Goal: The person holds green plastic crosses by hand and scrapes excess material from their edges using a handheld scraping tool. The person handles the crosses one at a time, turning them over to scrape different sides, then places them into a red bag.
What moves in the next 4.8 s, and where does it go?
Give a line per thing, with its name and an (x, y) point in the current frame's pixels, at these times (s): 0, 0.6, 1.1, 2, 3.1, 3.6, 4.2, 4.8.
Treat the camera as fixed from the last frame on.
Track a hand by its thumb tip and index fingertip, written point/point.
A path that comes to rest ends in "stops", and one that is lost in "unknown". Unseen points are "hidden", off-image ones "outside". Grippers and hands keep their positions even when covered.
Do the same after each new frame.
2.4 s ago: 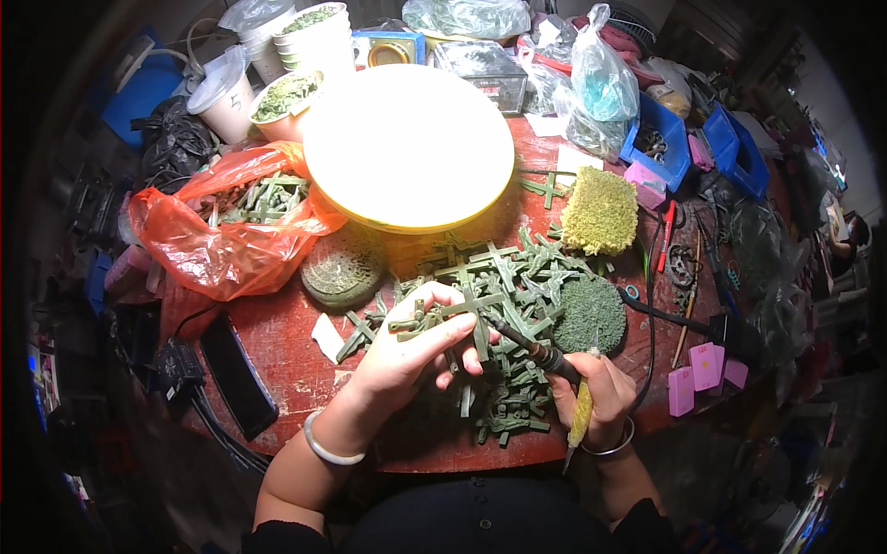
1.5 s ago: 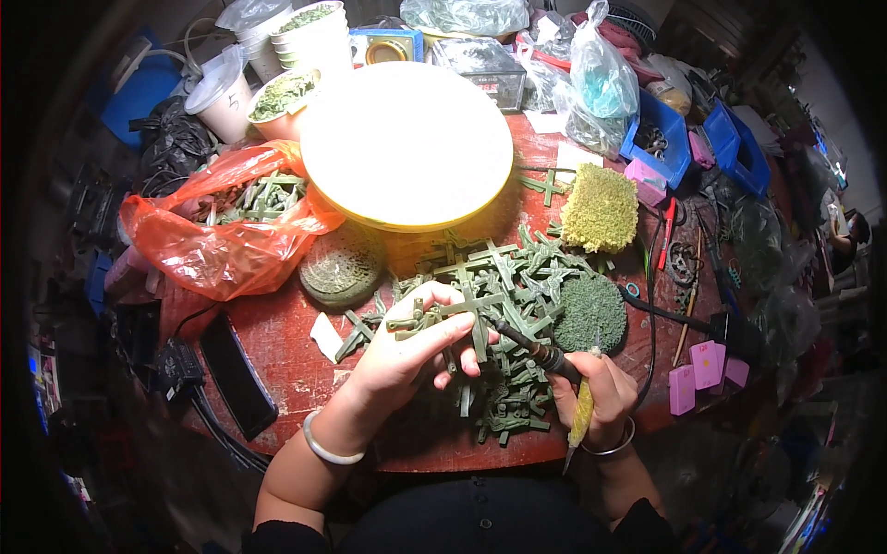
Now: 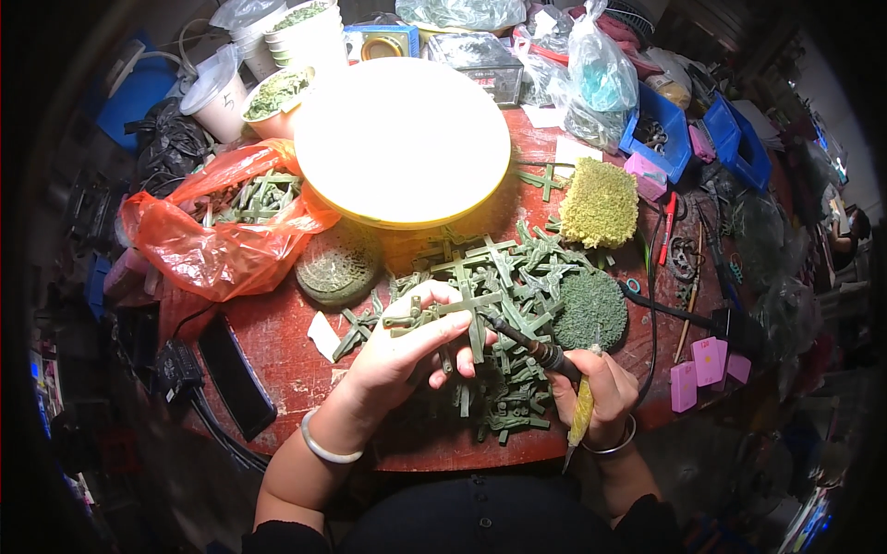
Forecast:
yellow-handled scraping tool: (581, 411) (580, 412) (594, 412) (638, 354) (522, 386) (567, 369) (552, 395) (579, 412)
black soldering iron: (546, 355) (545, 356) (566, 356) (683, 293) (676, 296) stops
bunch of green plastic crosses: (442, 310) (441, 309) (448, 309) (441, 310) (453, 333) (445, 319) stops
left hand: (458, 314)/(461, 304) (455, 313)/(460, 302) (459, 314)/(464, 301) (463, 317)/(464, 300) (483, 346)/(474, 325) (455, 323)/(463, 310) (467, 326)/(466, 307) (469, 328)/(465, 311)
right hand: (551, 369)/(570, 353) (551, 370)/(570, 354) (563, 366)/(587, 352) (632, 318)/(650, 305) (502, 363)/(506, 349) (532, 327)/(541, 315) (532, 346)/(538, 335) (524, 411)/(534, 355)

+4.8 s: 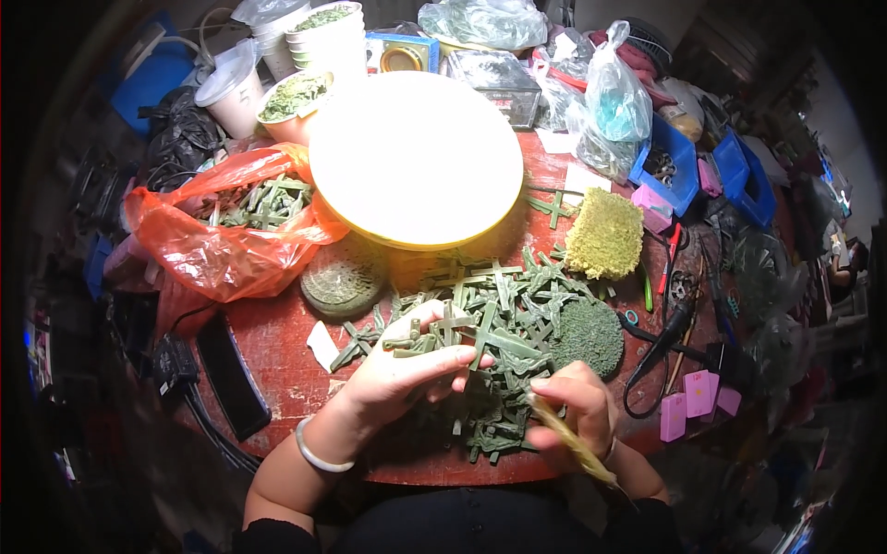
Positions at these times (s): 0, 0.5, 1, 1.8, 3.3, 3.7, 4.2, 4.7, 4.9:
yellow-handled scraping tool: (571, 440) (550, 433) (592, 410) (594, 364) (573, 373) (606, 372) (569, 375) (550, 405) (571, 384)
bunch of green plastic crosses: (448, 335) (446, 340) (448, 336) (402, 250) (434, 166) stops
green plastic cross: hidden hidden hidden hidden (489, 370) (488, 351) (478, 332) (485, 348) (479, 347)
left hand: (469, 351)/(466, 334) (473, 357)/(471, 335) (473, 352)/(465, 336) (438, 258)/(432, 235) (478, 379)/(483, 358) (478, 369)/(487, 335) (467, 344)/(480, 313) (469, 347)/(491, 331) (472, 352)/(492, 337)
right hand: (518, 436)/(531, 383) (499, 399)/(516, 383) (546, 371)/(570, 356) (568, 324)/(559, 310) (525, 368)/(525, 351) (595, 358)/(548, 314) (534, 341)/(539, 321) (505, 390)/(510, 360) (529, 358)/(532, 331)

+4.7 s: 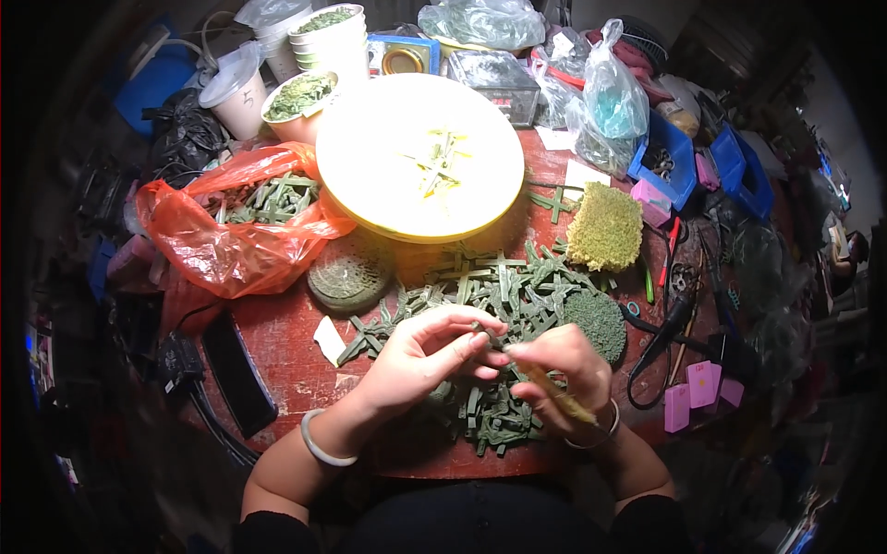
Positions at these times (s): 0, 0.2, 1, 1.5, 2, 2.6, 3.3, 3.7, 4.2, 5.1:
yellow-handled scraping tool: (554, 392) (574, 372) (544, 375) (556, 368) (581, 381) (536, 402) (540, 372) (537, 362) (546, 379) (533, 392)
green plastic cross: (489, 339) (483, 338) (449, 333) (458, 356) (446, 342) (445, 346) (443, 340) (443, 337) (446, 340) (438, 321)
green plastic cross: hidden hidden hidden (502, 355) (499, 341) (486, 331) (475, 319) (474, 314) hidden hidden
green plastic cross: hidden hidden hidden hidden hidden hidden hidden hidden (508, 344) (477, 321)
left hand: (474, 338)/(495, 322) (477, 343)/(495, 328) (429, 293)/(469, 288) (491, 378)/(503, 339) (481, 349)/(490, 315) (480, 349)/(494, 313) (463, 326)/(475, 303) (458, 336)/(472, 295) (480, 357)/(472, 338) (454, 327)/(454, 317)
right hand: (510, 379)/(514, 348) (532, 348)/(535, 321) (520, 375)/(516, 348) (508, 371)/(526, 336) (528, 355)/(547, 344) (497, 392)/(509, 383) (520, 358)/(529, 338) (525, 354)/(533, 336) (518, 359)/(538, 341) (501, 387)/(511, 360)

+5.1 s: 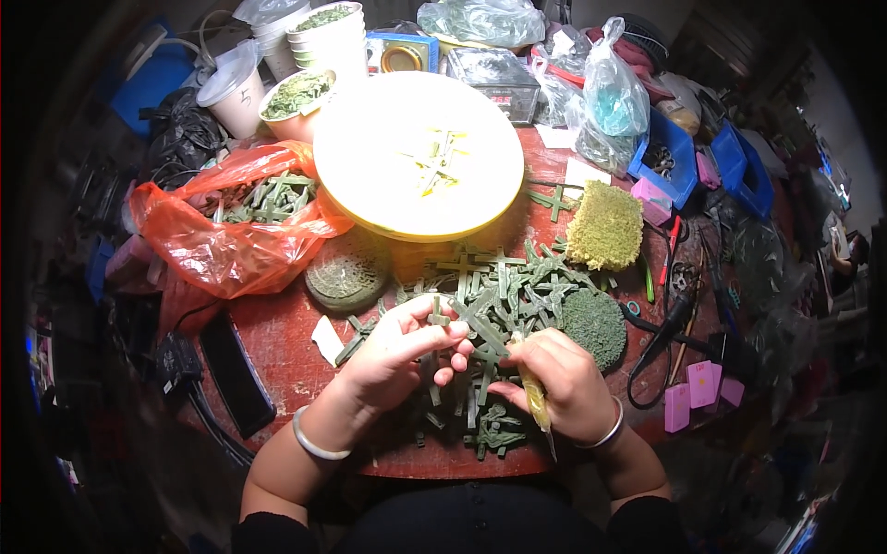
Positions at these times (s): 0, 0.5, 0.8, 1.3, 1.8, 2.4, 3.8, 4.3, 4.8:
yellow-handled scraping tool: (534, 393) (563, 366) (569, 364) (561, 361) (534, 349) (571, 356) (543, 373) (575, 353) (568, 402)
green plastic cross: (437, 321) (421, 319) (441, 336) (440, 348) (403, 307) (422, 318) stops
green plastic cross: hidden (500, 363) (503, 365) (489, 364) (444, 318) hidden hidden hidden hidden
green plastic cross: hidden hidden hidden hidden hidden (488, 307) (477, 320) (468, 311) (480, 314)
left hand: (453, 327)/(453, 317) (437, 326)/(443, 315) (482, 355)/(481, 339) (486, 373)/(492, 351) (425, 316)/(449, 285) (466, 327)/(468, 295) (461, 326)/(468, 312) (451, 321)/(464, 309) (457, 327)/(465, 303)
right hand: (501, 388)/(511, 360) (514, 366)/(532, 342) (519, 361)/(532, 338) (521, 357)/(523, 342) (514, 336)/(521, 322) (528, 332)/(538, 314) (515, 368)/(516, 339) (533, 349)/(540, 331) (525, 399)/(525, 345)

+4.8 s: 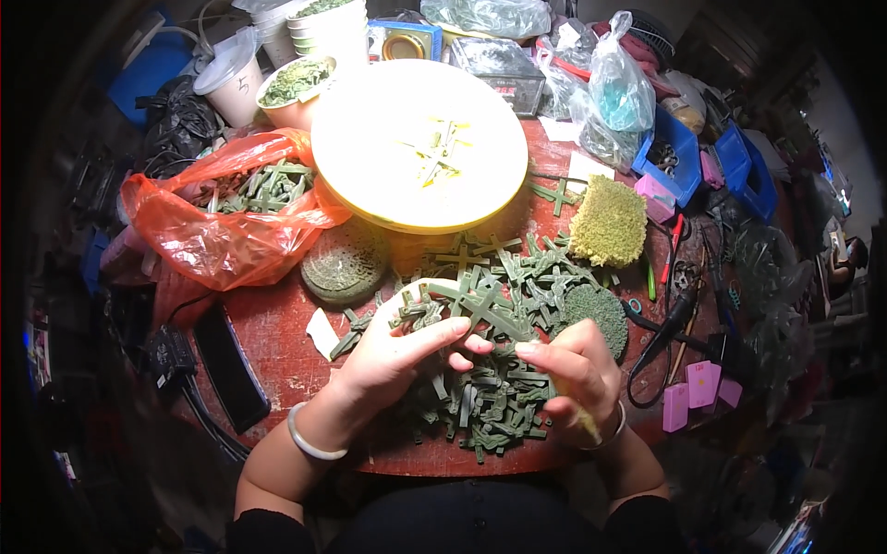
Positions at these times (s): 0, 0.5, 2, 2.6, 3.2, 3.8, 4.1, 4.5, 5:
yellow-handled scraping tool: (571, 402) (548, 389) (617, 347) (550, 369) (586, 365) (580, 362) (562, 353) (533, 354) (578, 340)
green plastic cross: hidden hidden hidden (512, 326) (508, 335) (507, 335) (493, 308) (453, 291) (432, 314)
left hand: (459, 322)/(466, 297) (467, 329)/(474, 299) (452, 298)/(433, 350) (489, 345)/(500, 312) (497, 348)/(503, 338) (497, 361)/(515, 333) (488, 347)/(498, 307) (456, 304)/(462, 272) (473, 313)/(475, 309)
right hand: (528, 398)/(529, 343) (509, 376)/(520, 344) (580, 335)/(575, 322) (524, 350)/(533, 326) (534, 339)/(538, 331) (533, 334)/(533, 330) (532, 333)/(544, 310) (520, 347)/(527, 318) (570, 310)/(576, 291)

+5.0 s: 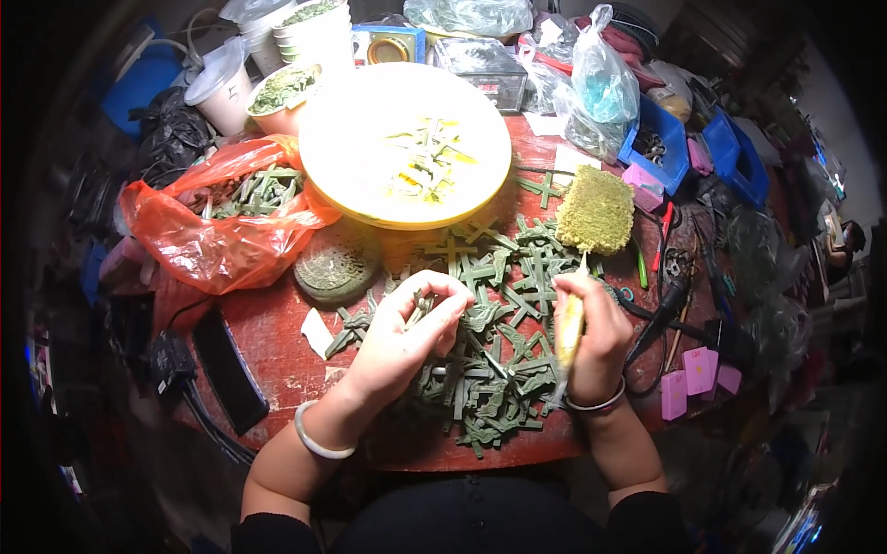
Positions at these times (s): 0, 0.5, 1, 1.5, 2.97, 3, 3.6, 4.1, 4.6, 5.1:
yellow-handled scraping tool: (570, 330) (575, 347) (577, 328) (532, 349) (527, 342) (526, 342) (526, 354) (548, 345) (553, 351) (514, 366)
green plastic cross: (423, 307) (441, 346) (439, 342) hidden (423, 323) (423, 323) (406, 311) (398, 286) (434, 321) (430, 307)
green plastic cross: hidden (516, 373) (510, 328) (467, 277) (472, 286) (472, 286) (419, 295) hidden hidden hidden
green plastic cross: hidden hidden hidden hidden hidden hidden hidden (490, 301) (489, 301) (466, 299)
left hand: (462, 305)/(464, 301) (488, 348)/(493, 350) (488, 349)/(494, 338) (459, 299)/(461, 309) (471, 320)/(466, 280) (471, 320)/(466, 280) (426, 270)/(440, 265) (435, 287)/(438, 258) (477, 323)/(482, 290) (466, 310)/(477, 286)
right hand: (560, 300)/(565, 281) (527, 333)/(525, 321) (534, 312)/(539, 293) (517, 333)/(517, 308) (523, 329)/(519, 313) (524, 329)/(519, 313) (527, 335)/(514, 324) (516, 327)/(525, 313) (507, 335)/(516, 322) (514, 349)/(502, 335)

